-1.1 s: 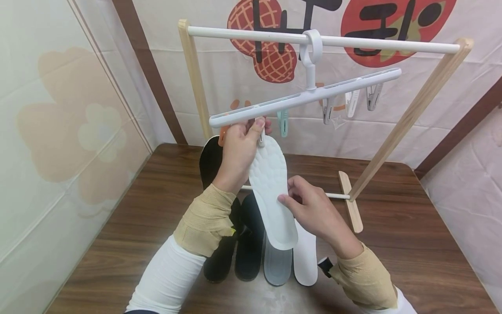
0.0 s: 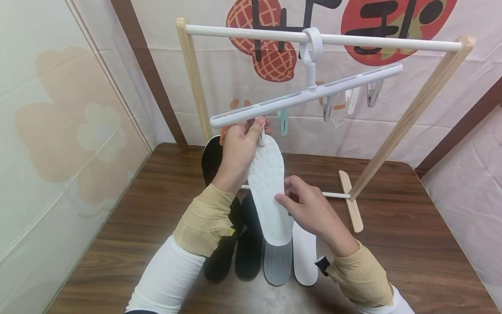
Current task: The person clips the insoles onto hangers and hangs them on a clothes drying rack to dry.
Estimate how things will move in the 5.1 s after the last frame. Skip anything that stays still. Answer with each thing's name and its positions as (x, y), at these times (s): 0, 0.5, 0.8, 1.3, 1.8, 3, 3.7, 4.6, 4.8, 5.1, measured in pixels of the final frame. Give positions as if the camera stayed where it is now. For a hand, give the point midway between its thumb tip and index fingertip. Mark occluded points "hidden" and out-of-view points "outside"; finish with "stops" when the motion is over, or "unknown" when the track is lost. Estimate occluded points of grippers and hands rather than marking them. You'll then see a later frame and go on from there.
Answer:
textured white insole: (269, 189) (265, 184) (260, 176) (257, 174) (258, 172) (263, 167) (257, 186) stops
smooth white insole: (304, 249) (304, 249) (304, 249) (304, 249) (304, 249) (302, 243) (306, 242) (314, 238) (313, 235) (316, 232)
left hand: (242, 109) (247, 111) (243, 110) (246, 114) (244, 116) (246, 161) (242, 187) (256, 173) (259, 169) (263, 164)
right hand: (269, 194) (271, 199) (281, 207) (301, 225) (308, 240) (304, 252) (307, 247) (314, 237) (314, 233) (313, 229)

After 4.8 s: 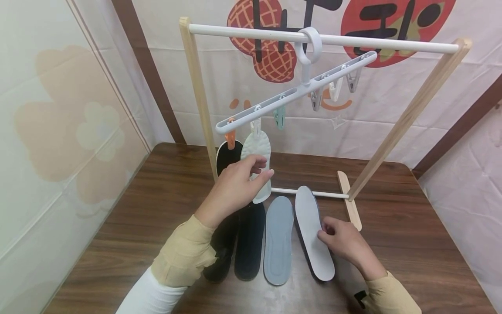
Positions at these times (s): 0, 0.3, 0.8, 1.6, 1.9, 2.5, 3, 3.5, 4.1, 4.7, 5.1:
smooth white insole: (313, 233) (316, 230) (316, 229) (313, 225) (313, 224) (309, 220) (306, 217) (302, 213) (300, 210) (300, 206) (300, 202)
left hand: (259, 168) (263, 163) (264, 156) (269, 142) (270, 139) (268, 133) (269, 127) (269, 123) (267, 116) (271, 112) (272, 108)
right hand: (313, 233) (313, 229) (314, 227) (313, 224) (313, 223) (308, 219) (306, 215) (302, 212) (300, 209) (300, 207) (301, 204)

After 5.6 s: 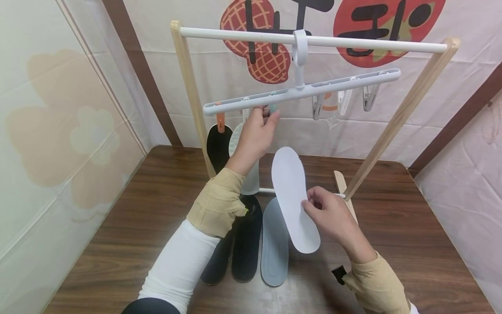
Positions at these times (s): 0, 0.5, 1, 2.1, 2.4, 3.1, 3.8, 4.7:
smooth white insole: (293, 200) (292, 198) (292, 196) (285, 192) (284, 190) (281, 184) (279, 182) (277, 181)
right hand: (296, 202) (294, 199) (293, 198) (288, 195) (286, 193) (283, 188) (281, 186) (278, 184)

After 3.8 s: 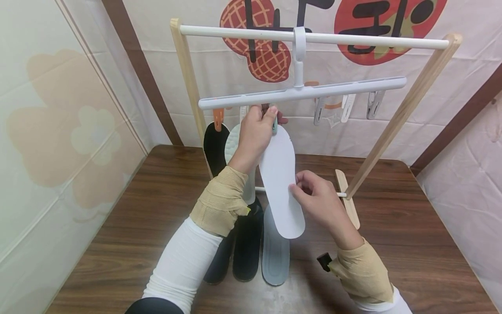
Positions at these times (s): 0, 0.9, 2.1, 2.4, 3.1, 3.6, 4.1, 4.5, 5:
smooth white insole: (281, 181) (278, 182) (270, 177) (270, 175) (268, 171) (259, 169) (253, 166) (251, 164) (256, 151)
left hand: (266, 109) (266, 110) (264, 122) (260, 132) (258, 167) (251, 176) (245, 178) (242, 180) (238, 187)
right hand: (283, 185) (279, 184) (274, 184) (276, 186) (279, 194) (290, 191) (324, 158) (352, 131) (362, 112)

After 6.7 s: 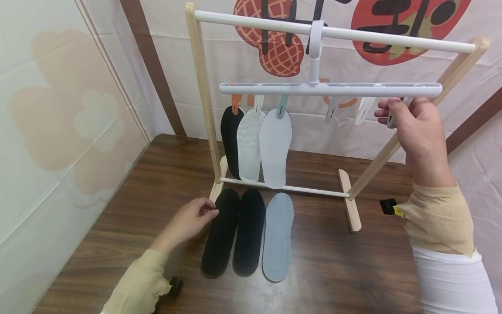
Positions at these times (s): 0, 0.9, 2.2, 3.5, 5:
black insole: (221, 232) (220, 232) (219, 230) (248, 224) (296, 212)
white clip hanger: (315, 89) (314, 90) (309, 89) (303, 87) (299, 88)
left hand: (206, 210) (204, 222) (204, 221) (229, 217) (276, 207)
right hand: (378, 100) (379, 113) (368, 126) (355, 134) (352, 131)

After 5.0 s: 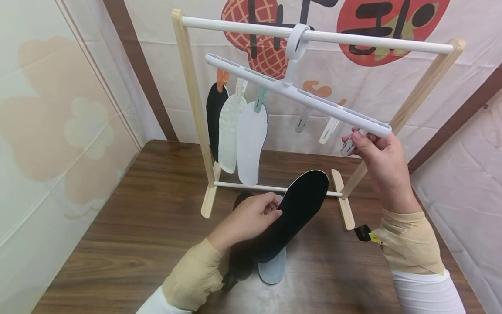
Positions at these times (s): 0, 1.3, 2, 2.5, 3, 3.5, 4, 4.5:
black insole: (291, 215) (308, 205) (314, 201) (318, 197) (318, 197) (320, 197) (322, 197) (342, 183)
left hand: (271, 210) (285, 200) (291, 197) (294, 194) (295, 194) (296, 194) (297, 197) (288, 201)

